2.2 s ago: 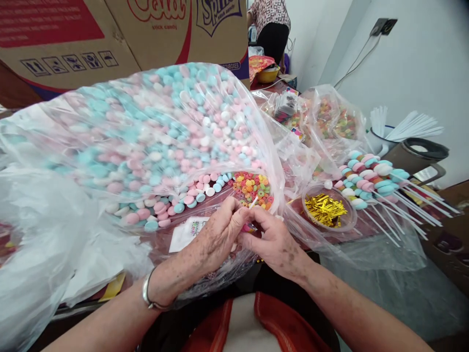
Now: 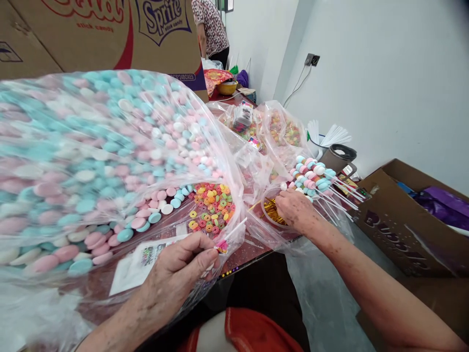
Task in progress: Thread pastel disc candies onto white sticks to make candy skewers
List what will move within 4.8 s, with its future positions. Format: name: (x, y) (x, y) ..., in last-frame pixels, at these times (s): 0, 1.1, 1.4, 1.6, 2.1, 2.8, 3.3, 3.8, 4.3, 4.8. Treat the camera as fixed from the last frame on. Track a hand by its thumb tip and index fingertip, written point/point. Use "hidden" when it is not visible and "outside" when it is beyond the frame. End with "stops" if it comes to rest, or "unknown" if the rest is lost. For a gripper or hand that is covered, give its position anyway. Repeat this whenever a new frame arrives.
candy skewer in printed wrapper: (210, 262) (212, 270) (204, 272) (196, 279) (182, 260) (160, 232) hidden hidden hidden hidden
printed clear candy wrapper: hidden hidden hidden hidden hidden hidden (156, 265) (156, 265) (184, 256) (184, 255)
gold twist tie: hidden (246, 213) (220, 229) hidden hidden hidden hidden hidden hidden hidden
left hand: (220, 249)/(214, 267) (234, 227)/(227, 234) (231, 244)/(228, 243) (230, 263)/(232, 263) unknown
right hand: (279, 205)/(277, 210) (235, 236)/(228, 236) (231, 248)/(227, 245) (228, 258)/(227, 257) (227, 224)/(224, 231) (178, 244)/(176, 249) outside outside (161, 339)/outside (203, 240)/(198, 238)

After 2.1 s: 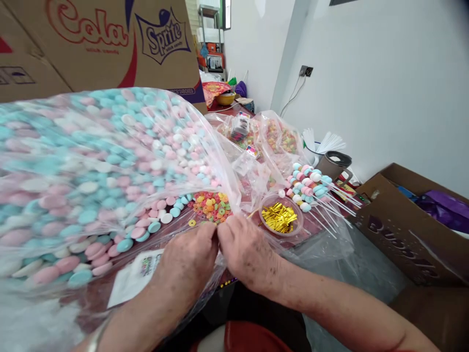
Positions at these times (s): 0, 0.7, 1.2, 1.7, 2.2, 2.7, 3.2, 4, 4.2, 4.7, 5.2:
candy skewer in printed wrapper: (180, 270) (160, 242) hidden hidden hidden hidden hidden hidden hidden hidden hidden
printed clear candy wrapper: hidden hidden (156, 275) (156, 275) (184, 266) (183, 265) (186, 266) (200, 265) (199, 263) (192, 264) (184, 270)
pastel candy skewer: hidden hidden hidden hidden hidden hidden hidden hidden hidden (315, 190) (248, 235)
right hand: (225, 232)/(223, 240) (177, 254)/(175, 258) outside outside (159, 351)/outside (202, 250)/(197, 247) (205, 245)/(208, 258) (307, 208)/(302, 206) (327, 205)/(325, 200) (328, 200)/(324, 200) (292, 236)/(282, 230)

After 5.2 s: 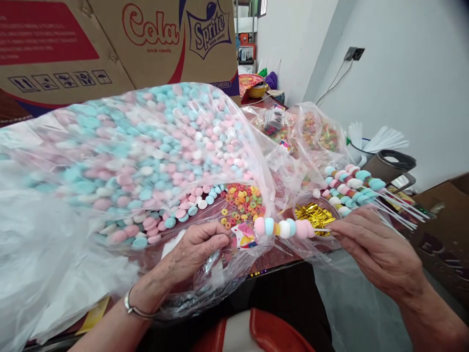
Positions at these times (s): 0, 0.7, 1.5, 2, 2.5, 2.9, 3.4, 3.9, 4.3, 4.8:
printed clear candy wrapper: (224, 250) (231, 247) (238, 257) (242, 265) (241, 258) (236, 271) (235, 269) (239, 269) (236, 268) (241, 272)
pastel candy skewer: (284, 229) (268, 241) (258, 254) (250, 264) (248, 258) (242, 270) (239, 268) (243, 267) (242, 267) (243, 272)
left hand: (230, 237)/(226, 250) (234, 239)/(229, 258) (247, 275)/(242, 265) (248, 279)/(244, 268) (244, 285)/(244, 261) (248, 317)/(240, 282) (248, 315)/(244, 285) (251, 305)/(247, 271) (242, 294)/(240, 278) (249, 304)/(250, 283)
right hand: (336, 236)/(325, 229) (318, 239)/(307, 240) (304, 243)/(307, 257) (290, 254)/(296, 270) (290, 249)/(292, 263) (288, 259)/(284, 264) (283, 263)/(282, 269) (281, 258)/(281, 271) (277, 269)/(273, 273) (265, 265)/(269, 280)

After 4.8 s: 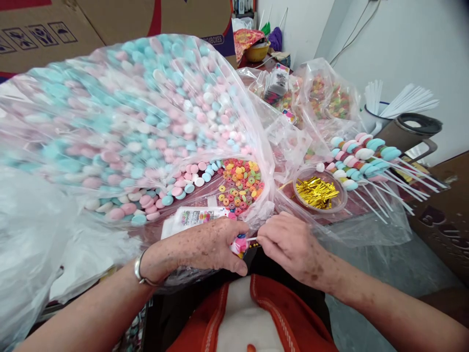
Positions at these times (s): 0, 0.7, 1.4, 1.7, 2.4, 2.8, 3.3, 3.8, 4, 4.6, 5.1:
printed clear candy wrapper: (236, 244) (228, 253) (239, 244) (229, 272) (219, 263) (229, 254) (240, 244) (256, 246) (275, 249) (267, 238) (254, 232)
pastel candy skewer: (237, 244) (228, 254) (239, 245) (230, 269) (220, 261) (229, 253) (240, 244) (256, 246) (275, 249) (267, 238) (254, 232)
gold twist tie: hidden hidden hidden hidden hidden hidden hidden (329, 191) (318, 193) (278, 203) (263, 210)
left hand: (244, 272)/(245, 254) (255, 220)/(251, 241) (252, 213)/(244, 224) (252, 233)/(254, 238) (257, 235)/(242, 255) (262, 243)/(263, 252) (255, 225)/(251, 239) (274, 222)/(269, 233) (289, 228)/(288, 240) (279, 217)/(277, 227) (262, 213)/(259, 218)
right hand: (260, 238)/(263, 251) (269, 225)/(262, 231) (251, 216)/(251, 223) (248, 233)/(244, 221) (261, 242)/(245, 231) (278, 229)/(279, 240) (299, 178)/(297, 185) (330, 168)/(324, 170) (326, 169)/(319, 173) (278, 198)/(277, 206) (264, 211)/(265, 219)

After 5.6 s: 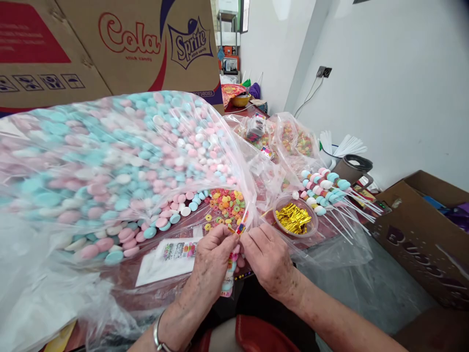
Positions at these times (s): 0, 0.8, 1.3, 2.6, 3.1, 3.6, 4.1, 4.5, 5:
printed clear candy wrapper: (232, 266) (205, 297) (210, 244) hidden hidden hidden hidden hidden hidden
pastel candy skewer: (232, 266) (205, 297) (210, 241) hidden hidden hidden hidden hidden hidden
printed clear candy wrapper: hidden hidden hidden (174, 263) (201, 255) (205, 247) (224, 250) (233, 247) (228, 247)
left hand: (242, 233)/(235, 245) (238, 274)/(239, 279) (202, 220)/(216, 224) (130, 312)/(128, 311) (191, 251)/(189, 260) (203, 244)/(202, 238) (226, 244)/(212, 263) (234, 242)/(228, 260) (234, 237)/(227, 259)
right hand: (245, 245)/(240, 244) (240, 270)/(239, 270) (226, 230)/(222, 237) outside (193, 328)/(192, 344) (222, 240)/(219, 242) (240, 237)/(243, 252) (277, 224)/(270, 231) (330, 216)/(327, 219)

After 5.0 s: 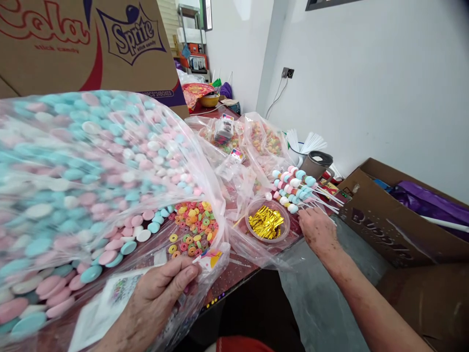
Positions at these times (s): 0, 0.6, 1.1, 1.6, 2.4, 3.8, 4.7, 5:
printed clear candy wrapper: (191, 281) (191, 280) (191, 281) (191, 280) (193, 284) (174, 301) (167, 302) (166, 304)
pastel candy skewer: hidden hidden hidden hidden (278, 177) (234, 240) (223, 245) (222, 250)
left hand: (198, 266)/(193, 293) (195, 270)/(189, 292) (194, 272)/(187, 293) (195, 272)/(189, 292) (192, 281)/(185, 299) (180, 287)/(179, 300) (170, 295)/(165, 310) (169, 293)/(165, 310)
right hand: (302, 216)/(300, 220) (304, 200)/(301, 202) (302, 193)/(300, 197) (290, 190)/(294, 193) (281, 181)/(282, 185) (266, 239)/(251, 237) (258, 240)/(243, 241) (258, 240)/(241, 244)

